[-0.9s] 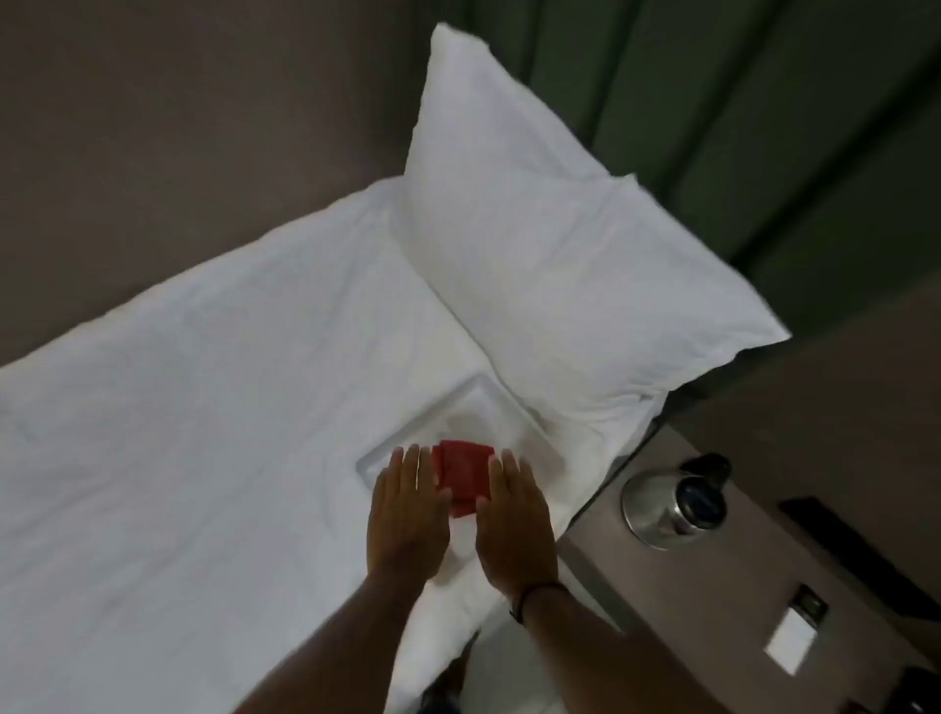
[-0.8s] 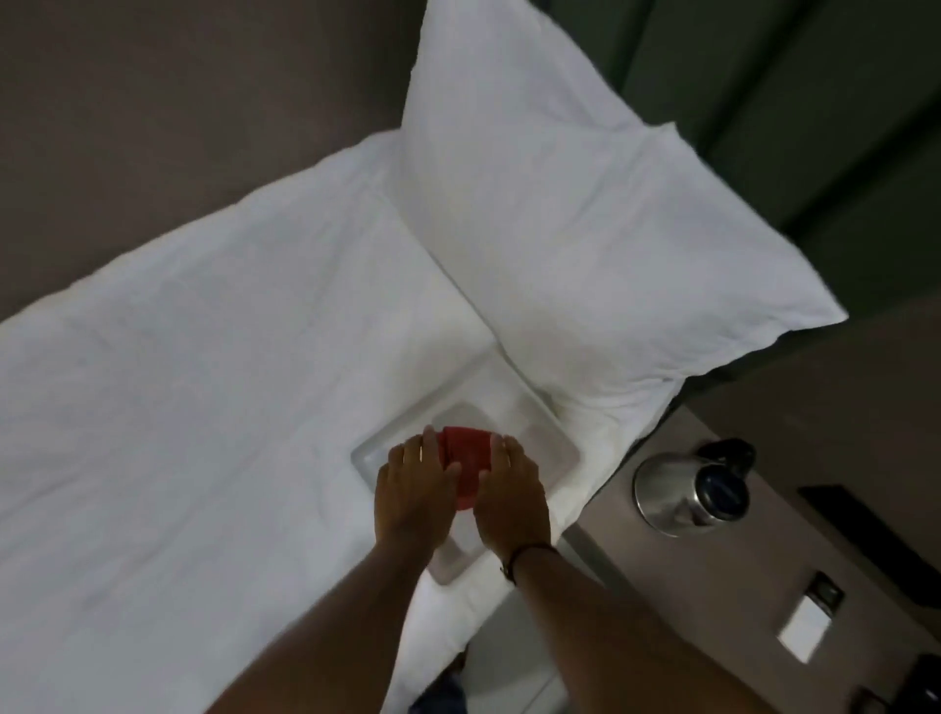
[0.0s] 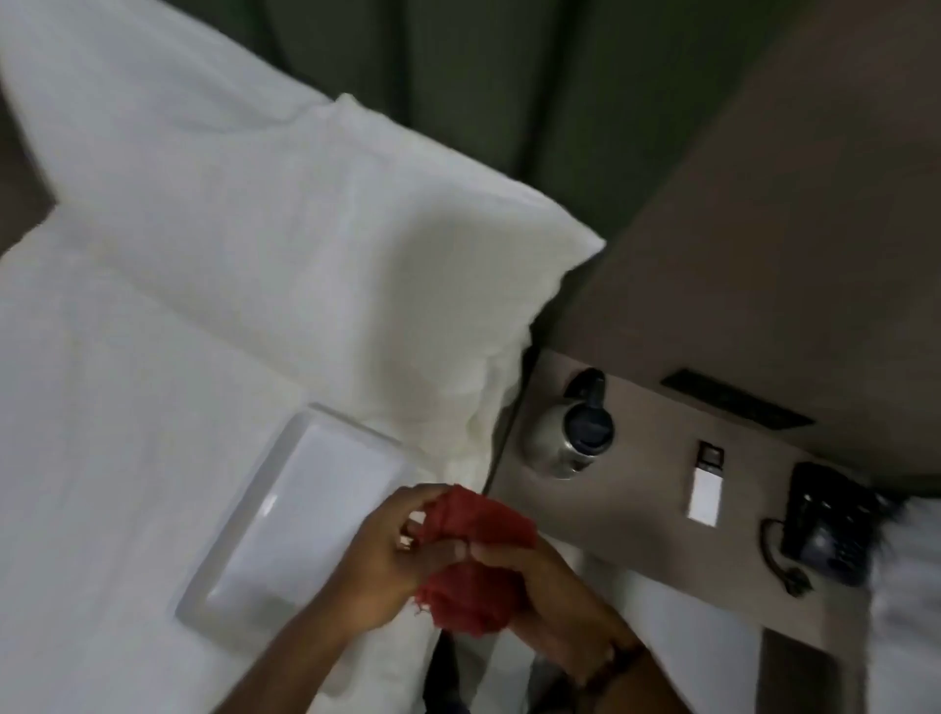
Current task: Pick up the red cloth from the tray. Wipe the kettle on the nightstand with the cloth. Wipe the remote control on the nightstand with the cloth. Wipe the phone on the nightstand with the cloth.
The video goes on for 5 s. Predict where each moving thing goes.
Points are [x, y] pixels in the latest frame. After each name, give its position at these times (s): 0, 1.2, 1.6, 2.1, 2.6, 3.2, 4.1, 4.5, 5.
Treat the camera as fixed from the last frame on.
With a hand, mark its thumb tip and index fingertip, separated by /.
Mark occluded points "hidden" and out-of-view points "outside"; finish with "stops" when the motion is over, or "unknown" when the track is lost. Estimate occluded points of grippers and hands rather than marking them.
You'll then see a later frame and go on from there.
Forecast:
red cloth: [473, 559] [613, 408] [621, 435] [610, 483] [771, 475] [725, 486] [746, 540] [929, 517] [820, 530]
left hand: [467, 550]/[460, 496] [583, 473]/[602, 410] [582, 473]/[600, 410] [589, 476]/[597, 410] [731, 544]/[684, 479] [706, 528]/[678, 476] [718, 521]/[681, 474] [843, 591]/[802, 504] [825, 553]/[800, 509]
right hand: [459, 556]/[447, 525] [618, 399]/[603, 390] [622, 429]/[613, 409] [631, 475]/[610, 470] [759, 474]/[762, 457] [725, 488]/[716, 476] [743, 538]/[729, 518] [912, 515]/[916, 490] [802, 551]/[821, 515]

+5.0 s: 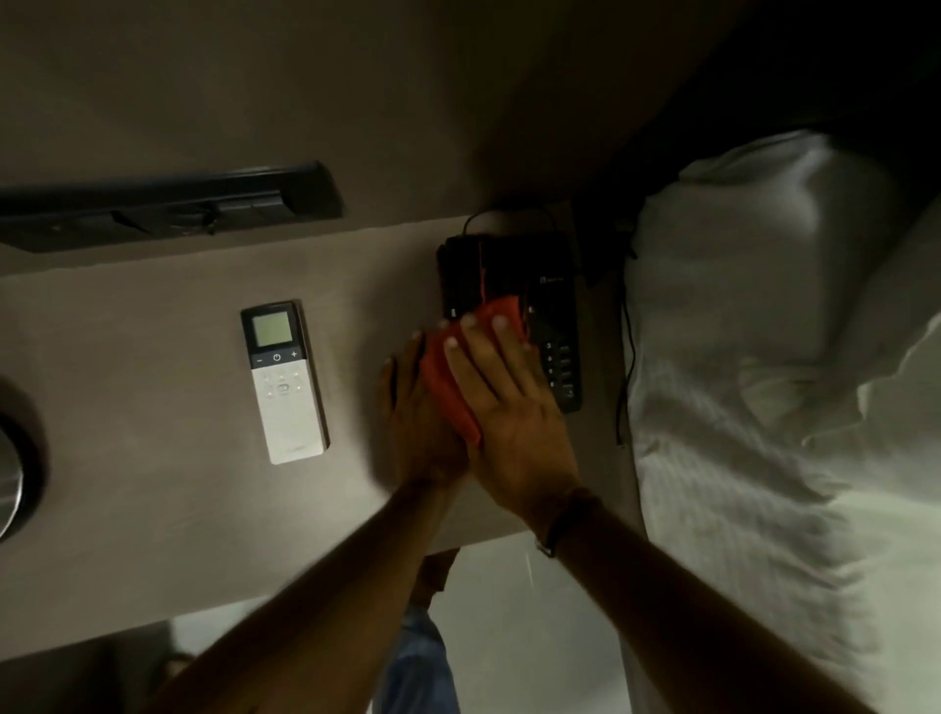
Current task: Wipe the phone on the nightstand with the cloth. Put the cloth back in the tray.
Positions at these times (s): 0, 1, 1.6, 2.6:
red cloth: [470, 361] [529, 284] [545, 416] hidden
left hand: [498, 389]/[447, 332] [532, 411]/[435, 327] [521, 412]/[436, 327] unknown
right hand: [455, 413]/[459, 335] [525, 332]/[525, 259] [540, 453]/[534, 390] unknown

